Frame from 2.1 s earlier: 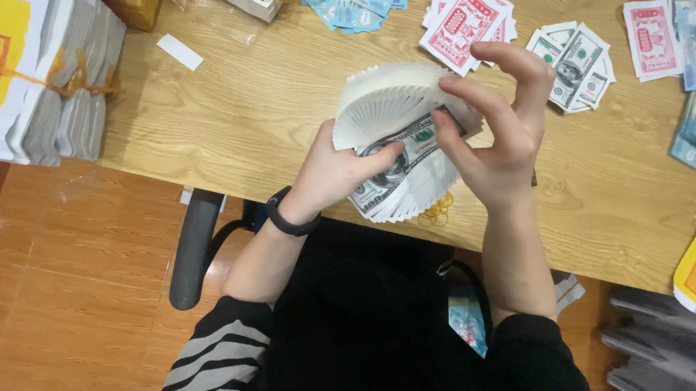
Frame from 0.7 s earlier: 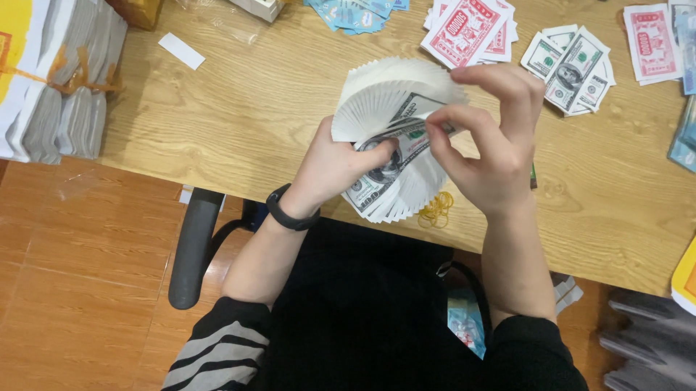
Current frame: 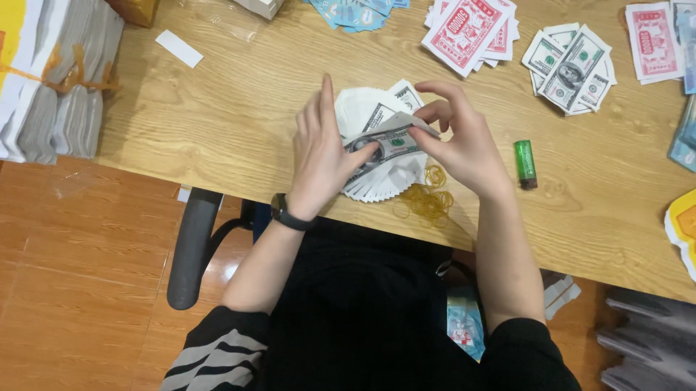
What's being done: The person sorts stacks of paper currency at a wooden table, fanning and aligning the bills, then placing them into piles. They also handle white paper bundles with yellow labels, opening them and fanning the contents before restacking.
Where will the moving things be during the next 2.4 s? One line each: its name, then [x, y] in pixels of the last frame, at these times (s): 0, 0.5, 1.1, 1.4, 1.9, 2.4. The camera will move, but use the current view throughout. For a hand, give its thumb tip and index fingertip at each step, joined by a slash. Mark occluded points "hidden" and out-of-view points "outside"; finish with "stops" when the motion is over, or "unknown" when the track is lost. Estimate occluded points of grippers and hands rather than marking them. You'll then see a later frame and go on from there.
thin bundle of dollar bills: [389, 142] [402, 155] [517, 155] [528, 159] [510, 150] [554, 81]
left hand: [374, 144]/[325, 72] [412, 128]/[416, 130] [496, 151]/[517, 141] [501, 159]/[525, 145] [492, 152]/[501, 135] [447, 191]/[455, 152]
right hand: [417, 133]/[418, 87] [427, 132]/[434, 88] [519, 152]/[535, 138] [531, 161]/[542, 151] [508, 166]/[538, 135] [575, 114]/[577, 114]

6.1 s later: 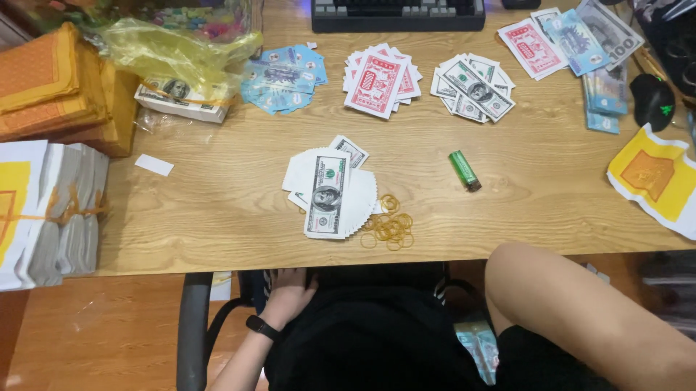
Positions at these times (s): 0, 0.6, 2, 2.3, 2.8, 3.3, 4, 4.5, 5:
fanned stack of dollar bills: [328, 191] [328, 192] [338, 178] [330, 189] [339, 207] [334, 221] [338, 221] [332, 223] [338, 220]
left hand: [319, 280]/[311, 263] [334, 214]/[334, 206] [300, 190]/[291, 177] [329, 184]/[325, 186] [330, 206]/[327, 198] [338, 214]/[333, 209] [342, 211]/[338, 201] [338, 210]/[332, 214] [340, 212]/[337, 197]
right hand: [621, 98]/[553, 158] [363, 161]/[368, 177] [344, 171]/[374, 124] [348, 187]/[390, 129] [359, 189]/[365, 158] [332, 185]/[333, 165] [327, 177]/[328, 174] [331, 181]/[333, 187] [326, 181]/[332, 173]

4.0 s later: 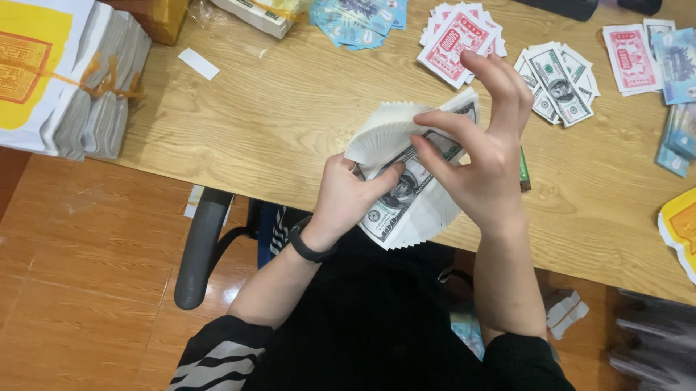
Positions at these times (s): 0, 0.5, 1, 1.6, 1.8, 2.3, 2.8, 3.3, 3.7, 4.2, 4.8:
fanned stack of dollar bills: [408, 174] [402, 174] [405, 173] [404, 172] [403, 172] [398, 170] [397, 169] [384, 163] [381, 156] [367, 143] [367, 143]
thin bundle of dollar bills: hidden hidden hidden hidden hidden hidden hidden hidden hidden [392, 153] [394, 137]
left hand: [402, 166]/[399, 155] [397, 164]/[389, 166] [399, 167]/[398, 150] [398, 164]/[397, 153] [398, 165]/[397, 154] [399, 162]/[394, 153] [397, 162]/[391, 151] [382, 156]/[377, 152] [372, 148]/[367, 133] [386, 154]/[401, 122] [408, 175]/[429, 135]
right hand: [414, 122]/[419, 119] [420, 128]/[420, 135] [405, 127]/[418, 120] [413, 143]/[413, 139] [415, 139]/[413, 137] [422, 141]/[413, 136] [416, 133]/[406, 121] [404, 141]/[405, 140] [397, 137]/[398, 113] [404, 114]/[403, 84] [424, 111]/[419, 67]

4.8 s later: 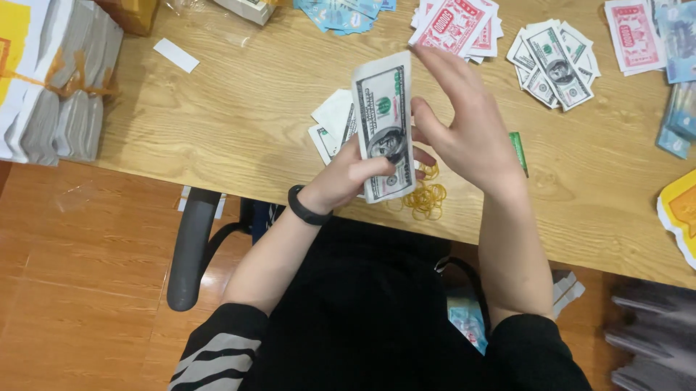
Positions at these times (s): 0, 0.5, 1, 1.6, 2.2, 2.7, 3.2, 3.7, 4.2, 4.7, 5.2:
fanned stack of dollar bills: [343, 133] [343, 133] [343, 133] [343, 133] [343, 133] [343, 133] [343, 133] [358, 138] stops
thin bundle of dollar bills: [385, 128] [425, 153] [579, 66] [559, 65] stops
thin bundle of dollar bills: hidden hidden hidden hidden hidden hidden hidden hidden [368, 138] [376, 144] [506, 92]
left hand: [400, 168]/[421, 125] [403, 172]/[425, 163] [363, 152]/[376, 136] [368, 146]/[366, 142] [368, 158]/[365, 146] [368, 158]/[365, 146] [368, 159]/[366, 147] [367, 159]/[366, 146] [351, 111]/[335, 90] [361, 100]/[368, 95] [472, 96]/[484, 83]
right hand: [415, 100]/[408, 52] [463, 125]/[456, 120] [627, 53]/[625, 57] [443, 95]/[437, 89] [405, 107]/[389, 99] [408, 104]/[387, 94] [400, 107]/[382, 96] [377, 108]/[375, 98] [377, 119]/[387, 89] [386, 123]/[397, 89] [517, 98]/[532, 88]

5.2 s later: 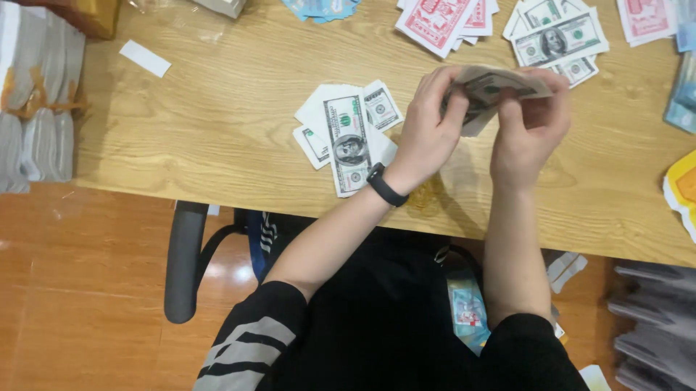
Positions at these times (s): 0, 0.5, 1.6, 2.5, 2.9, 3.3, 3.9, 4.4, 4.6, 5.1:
fanned stack of dollar bills: [346, 137] [346, 137] [346, 137] [346, 137] [346, 137] [347, 134] [379, 112] [388, 138] [402, 157] [404, 176]
thin bundle of dollar bills: [495, 89] [478, 81] [590, 34] [548, 44] stops
left hand: [459, 92]/[471, 76] [446, 80]/[451, 79] [390, 139]/[399, 123] [375, 161]/[376, 160] [371, 170]/[373, 163] [370, 171]/[370, 165] [332, 137]/[294, 112] [382, 134]/[373, 139] [392, 157]/[383, 157] [398, 171]/[387, 175]
right hand: [507, 92]/[523, 81] [479, 106]/[491, 93] [569, 74]/[562, 77] [574, 79]/[579, 84] [420, 112]/[417, 102] [353, 119]/[373, 117] [376, 111]/[389, 87] [429, 133]/[497, 57] [422, 151]/[449, 90] [407, 137]/[422, 105]

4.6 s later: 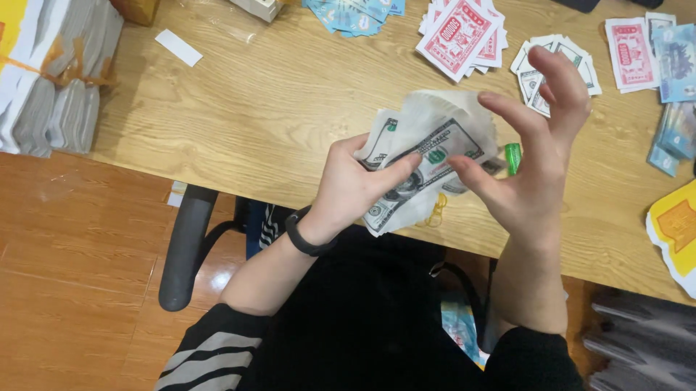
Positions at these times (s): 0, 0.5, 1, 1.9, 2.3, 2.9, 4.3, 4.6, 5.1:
fanned stack of dollar bills: [422, 161] [426, 177] [420, 175] [391, 158] [350, 153] stops
thin bundle of dollar bills: hidden hidden hidden hidden [352, 149] [386, 156] [495, 112] [578, 77] [555, 76]
left hand: [416, 158]/[406, 158] [420, 171]/[409, 174] [418, 171]/[407, 174] [386, 155]/[379, 154] [340, 136]/[317, 95] [383, 172]/[400, 149] [392, 180]/[404, 138] [357, 157]/[370, 146] [352, 175]/[354, 165]
right hand: [452, 150]/[481, 97] [437, 137]/[456, 107] [439, 136]/[449, 110] [416, 157]/[422, 136] [380, 123]/[379, 93] [409, 116]/[418, 74] [554, 99]/[559, 107] [607, 96]/[610, 99] [576, 94]/[571, 93]

